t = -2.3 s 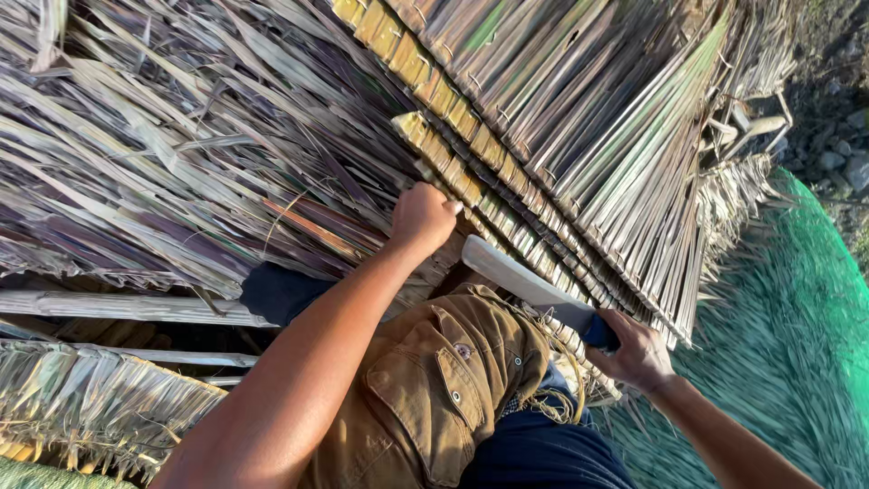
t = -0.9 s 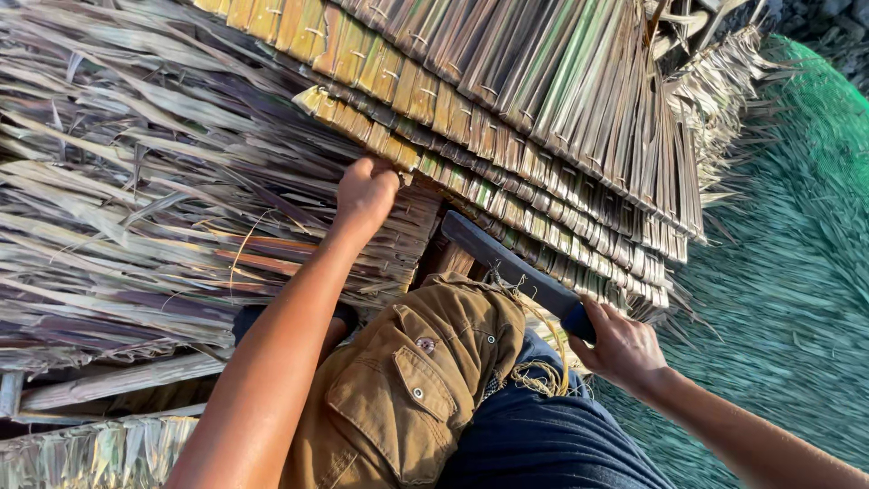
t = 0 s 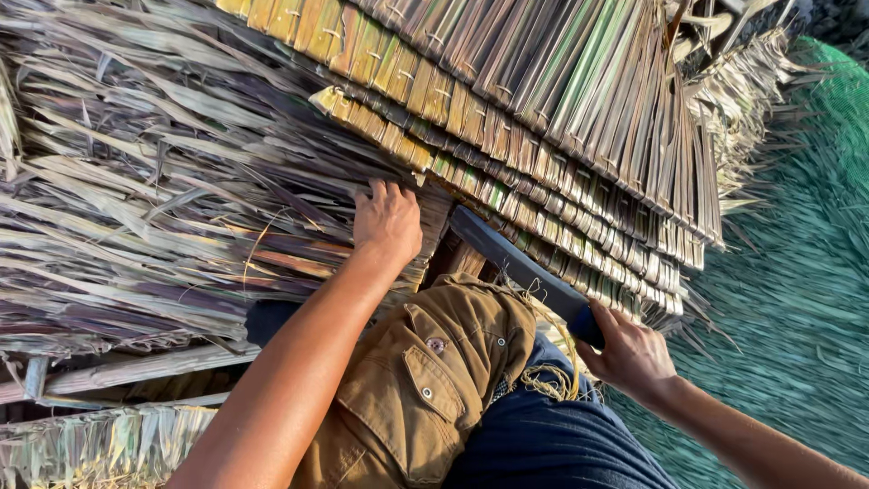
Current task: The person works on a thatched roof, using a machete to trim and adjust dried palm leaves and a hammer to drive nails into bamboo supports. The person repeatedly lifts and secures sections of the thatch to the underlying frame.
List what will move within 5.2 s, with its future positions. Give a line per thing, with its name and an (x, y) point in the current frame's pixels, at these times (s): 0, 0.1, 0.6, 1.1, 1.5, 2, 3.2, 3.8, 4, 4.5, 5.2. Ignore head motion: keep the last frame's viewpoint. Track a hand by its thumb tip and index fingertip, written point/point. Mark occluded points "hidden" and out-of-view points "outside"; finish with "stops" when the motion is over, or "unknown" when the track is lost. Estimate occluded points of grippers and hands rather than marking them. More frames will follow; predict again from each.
machete with dark handle: (527, 273) (521, 270) (519, 260) (521, 258) (503, 256) (516, 249) (506, 236) (409, 316) hidden hidden hidden
thin metal nail: hidden hidden hidden hidden hidden hidden hidden hidden (23, 445) (189, 488) hidden
left hand: (412, 232)/(399, 198) (413, 218)/(400, 197) (395, 216)/(394, 188) (385, 221)/(391, 200) (381, 214)/(388, 199) (382, 216)/(391, 200) (371, 224)/(372, 185) (40, 301)/(38, 281) (30, 447)/(18, 432) (292, 394)/(288, 395) (338, 347)/(337, 363)
right hand: (577, 344)/(591, 295) (577, 343)/(593, 297) (570, 326)/(579, 284) (559, 320)/(571, 275) (573, 315)/(561, 283) (575, 290)/(556, 260) (550, 268)/(553, 257) (117, 317)/(131, 303) (61, 455)/(58, 446) (218, 464)/(224, 453) (304, 417)/(306, 408)

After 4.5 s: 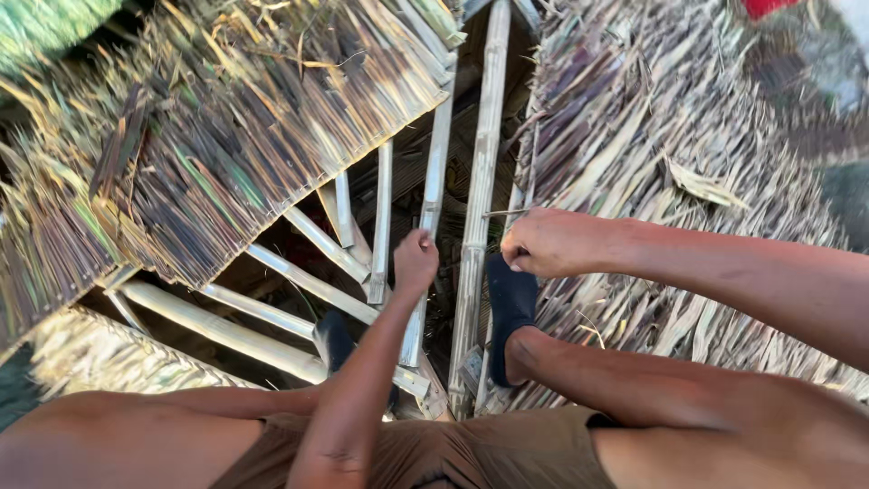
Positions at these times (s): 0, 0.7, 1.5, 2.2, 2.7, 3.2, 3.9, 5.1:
left hand: (430, 238)/(426, 229) (438, 295)/(414, 273) (360, 319)/(349, 308) outside outside outside outside unknown
right hand: (522, 265)/(518, 267) (415, 248)/(417, 249) (264, 326)/(255, 321) outside outside outside outside outside

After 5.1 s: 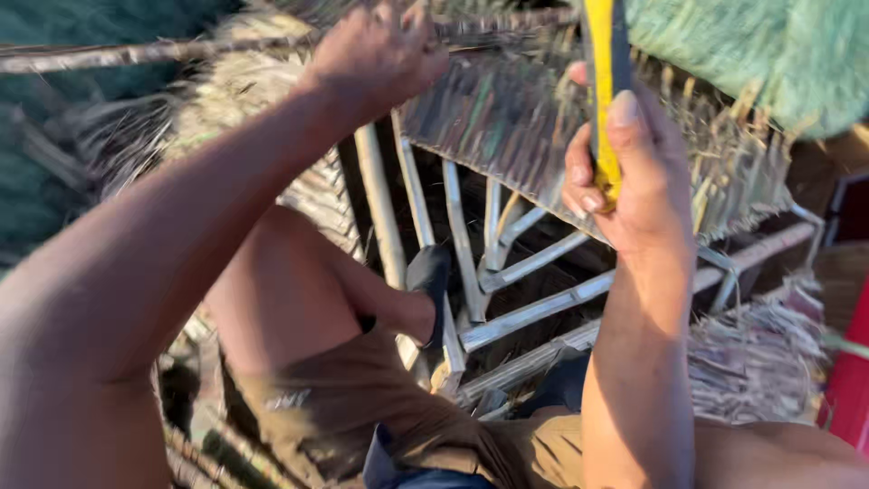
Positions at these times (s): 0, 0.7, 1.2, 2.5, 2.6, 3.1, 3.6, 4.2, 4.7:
claw hammer with yellow and black handle: (607, 68) (590, 271) (597, 256) (666, 272) (660, 274) (656, 267) (663, 280) (674, 276) (640, 288)
brown palm thatch panel with green streaks: hidden (501, 197) (510, 195) (534, 158) (538, 159) (562, 163) (554, 161) (550, 165) (543, 163)
right hand: (619, 107)/(576, 102) (568, 270)/(570, 277) (572, 266)/(576, 267) (642, 267)/(645, 273) (638, 269)/(641, 276) (633, 266)/(635, 273) (654, 289)/(642, 295) (665, 286)/(652, 300) (636, 297)/(627, 308)

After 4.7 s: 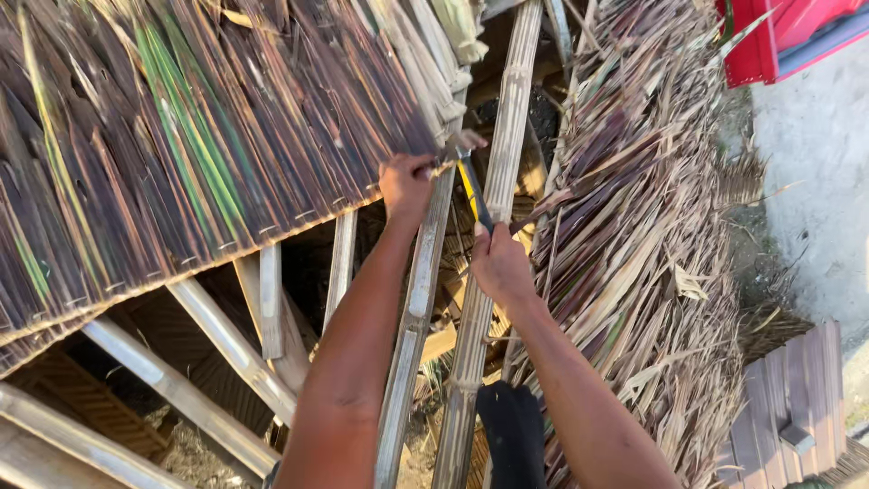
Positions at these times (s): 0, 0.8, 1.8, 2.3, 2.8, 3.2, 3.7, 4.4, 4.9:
claw hammer with yellow and black handle: (477, 201) (482, 198) (523, 194) (469, 253) hidden outside hidden (350, 346) (314, 266)
brown palm thatch panel with green streaks: (190, 163) (190, 155) (185, 161) (118, 163) (118, 163) (118, 163) (118, 163) (118, 163) (145, 180)
left hand: (425, 165)/(429, 158) (399, 167)/(425, 190) (412, 163)/(448, 206) (234, 294)/(224, 284) outside outside outside (202, 322)/(198, 320) (243, 232)/(240, 221)
right hand: (484, 227)/(489, 240) (488, 231)/(496, 242) (499, 220)/(502, 227) (485, 276)/(501, 304) unknown

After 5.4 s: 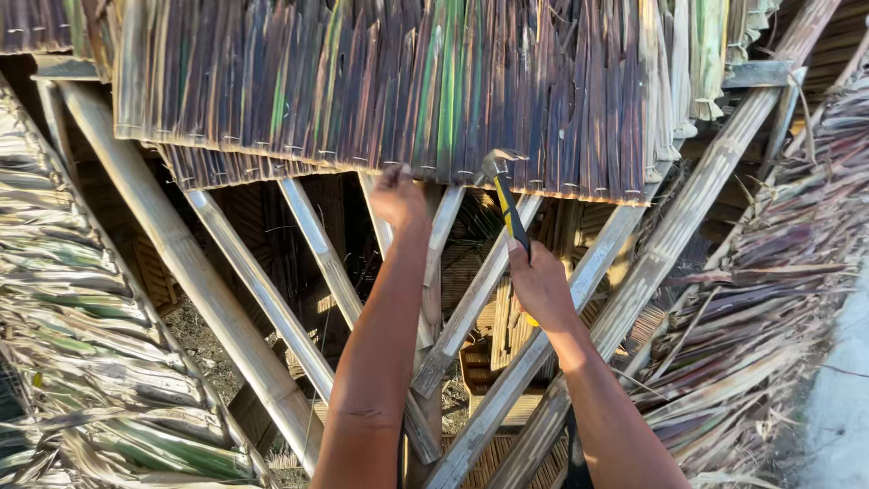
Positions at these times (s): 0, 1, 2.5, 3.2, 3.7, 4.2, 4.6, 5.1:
claw hammer with yellow and black handle: (513, 220) (499, 219) (496, 233) (509, 220) (566, 222) (492, 217) (490, 241) (512, 391)
brown palm thatch panel with green streaks: (380, 95) (376, 115) (370, 98) (371, 106) (362, 112) (369, 99) (372, 108) (337, 118)
left hand: (411, 161)/(408, 158) (421, 198)/(421, 193) (444, 186)/(451, 180) (418, 175)/(410, 178) (419, 205)/(419, 184) (415, 195)/(413, 179) (432, 228)/(423, 215) (286, 252)/(289, 217)
right hand: (510, 244)/(516, 270) (500, 249)/(510, 262) (491, 261)/(498, 277) (505, 254)/(507, 278) (535, 253)/(519, 250) (487, 250)/(495, 265) (489, 269)/(498, 291) (526, 433)/(519, 465)

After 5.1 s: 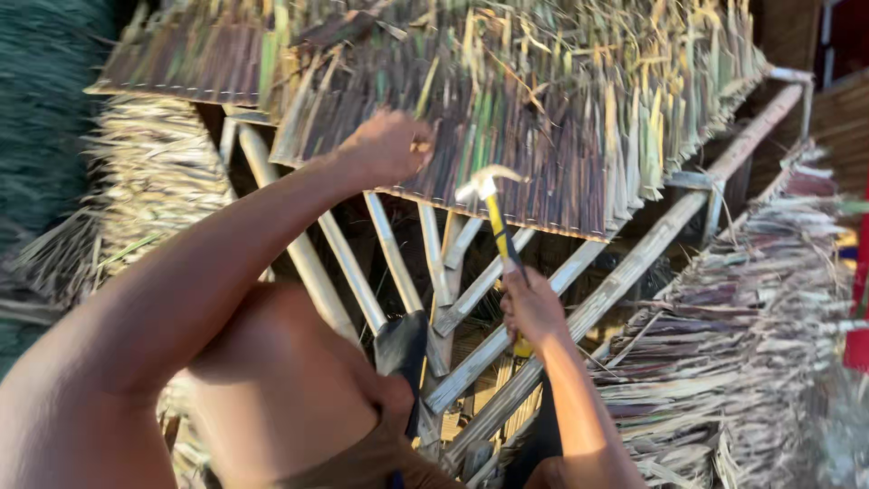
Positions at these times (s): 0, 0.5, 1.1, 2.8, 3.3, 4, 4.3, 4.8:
claw hammer with yellow and black handle: (505, 247) outside outside (473, 299) (476, 328) (431, 297) (439, 291) (451, 221)
left hand: (429, 155)/(430, 147) outside outside unknown
right hand: (510, 268)/(505, 293) outside outside (477, 316)/(488, 337) (464, 346)/(477, 353) (427, 327)/(443, 334) (432, 308)/(442, 324) (452, 233)/(459, 242)

